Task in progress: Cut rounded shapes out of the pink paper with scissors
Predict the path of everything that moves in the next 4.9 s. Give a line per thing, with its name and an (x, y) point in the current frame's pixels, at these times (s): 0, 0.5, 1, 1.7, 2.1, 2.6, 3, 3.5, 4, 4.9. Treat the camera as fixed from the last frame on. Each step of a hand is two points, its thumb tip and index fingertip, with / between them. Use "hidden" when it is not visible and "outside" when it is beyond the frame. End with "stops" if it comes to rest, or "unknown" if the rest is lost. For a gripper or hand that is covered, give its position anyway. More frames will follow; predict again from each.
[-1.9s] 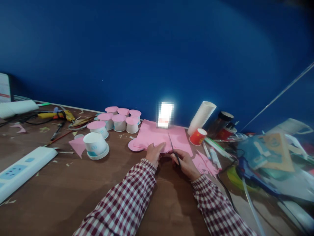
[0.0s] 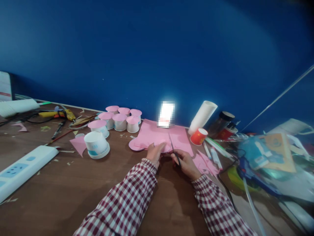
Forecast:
round pink paper cutout: (163, 144) (163, 144) (164, 144) (163, 144) (164, 144) (164, 143) (163, 143) (164, 143) (164, 143) (128, 147)
left hand: (167, 142)/(165, 143) (167, 142)/(164, 143) (166, 141)/(163, 143) (166, 141)/(163, 143) (166, 141)/(163, 143) (167, 142)/(165, 144) (167, 142)/(164, 144) (167, 142)/(164, 144) (166, 142)/(163, 143) (127, 145)/(122, 137)

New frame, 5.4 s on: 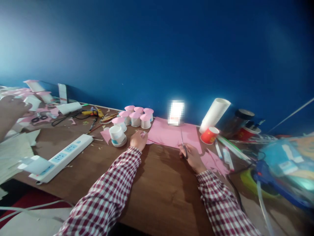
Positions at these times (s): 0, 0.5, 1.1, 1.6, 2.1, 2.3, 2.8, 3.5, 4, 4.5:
black-handled scissors: (184, 147) (184, 146) (186, 148) (196, 144) (203, 145) (206, 146) (200, 143) stops
square piece of pink paper: hidden hidden hidden hidden hidden hidden (188, 130) (188, 132) (183, 132) (175, 132)
left hand: (146, 133)/(143, 132) (150, 149)/(144, 138) (170, 148)/(172, 141) (190, 150)/(191, 152) (197, 153)/(198, 148) (192, 147)/(195, 147) (185, 132)/(182, 130) (185, 133)/(186, 134) (176, 133)/(175, 133) (169, 137)/(165, 137)
right hand: (180, 145)/(179, 147) (180, 145)/(179, 147) (182, 145)/(184, 138) (200, 138)/(195, 137) unknown

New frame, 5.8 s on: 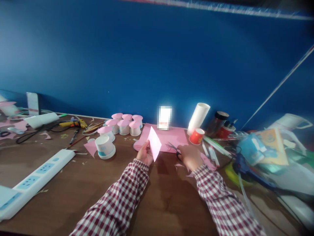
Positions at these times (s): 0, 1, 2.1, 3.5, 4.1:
black-handled scissors: (176, 150) (177, 147) (191, 158) (158, 151) (160, 154)
square piece of pink paper: (155, 144) (147, 145) hidden (154, 148) (156, 149)
right hand: (181, 154)/(181, 152) (180, 150)/(181, 150) (196, 158)/(196, 157) (178, 164)/(176, 157) (186, 160)/(185, 160)

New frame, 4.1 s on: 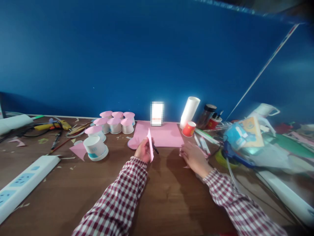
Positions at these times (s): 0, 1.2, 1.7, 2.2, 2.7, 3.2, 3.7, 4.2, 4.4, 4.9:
black-handled scissors: (156, 149) (151, 137) (151, 137) (151, 137) (153, 137) (152, 137) (159, 143) (159, 144) (160, 144) (171, 137)
square piece of pink paper: (151, 145) (159, 148) (159, 148) (160, 149) (161, 149) (161, 149) (154, 149) (159, 151) (159, 152) (158, 145)
left hand: (148, 138)/(149, 137) (153, 139)/(152, 140) (154, 139)/(153, 141) (155, 139)/(154, 142) (155, 139)/(155, 141) (156, 139)/(155, 141) (154, 138)/(153, 138) (156, 138)/(156, 139) (157, 139)/(155, 140) (149, 135)/(147, 139)
right hand: (181, 152)/(179, 152) (185, 151)/(183, 150) (191, 188)/(187, 185) (195, 213)/(192, 210) (199, 220)/(191, 199) (199, 206)/(192, 201) (160, 145)/(157, 140) (159, 148)/(157, 143) (159, 148)/(157, 142) (167, 140)/(167, 134)

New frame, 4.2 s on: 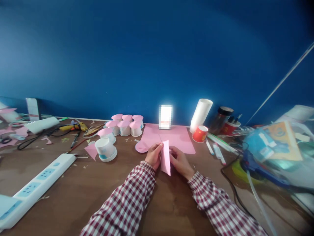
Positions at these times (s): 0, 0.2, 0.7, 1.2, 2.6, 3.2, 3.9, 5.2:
black-handled scissors: (167, 149) (167, 149) (179, 142) (176, 146) (176, 147) (179, 145) (174, 148) (173, 148)
square piece of pink paper: (166, 157) (166, 157) (165, 150) (164, 149) (163, 142) (164, 140) (158, 139) (158, 139)
left hand: (164, 143)/(164, 144) (164, 143)/(163, 144) (156, 139)/(155, 143) (156, 139)/(155, 143) (167, 145)/(166, 144) (166, 144)/(164, 147) (162, 142)/(161, 144) (163, 142)/(161, 143)
right hand: (167, 153)/(164, 148) (166, 154)/(164, 146) (175, 145)/(176, 139) (171, 149)/(175, 142) (170, 150)/(173, 145) (172, 147)/(175, 142) (169, 151)/(169, 145) (168, 151)/(169, 145)

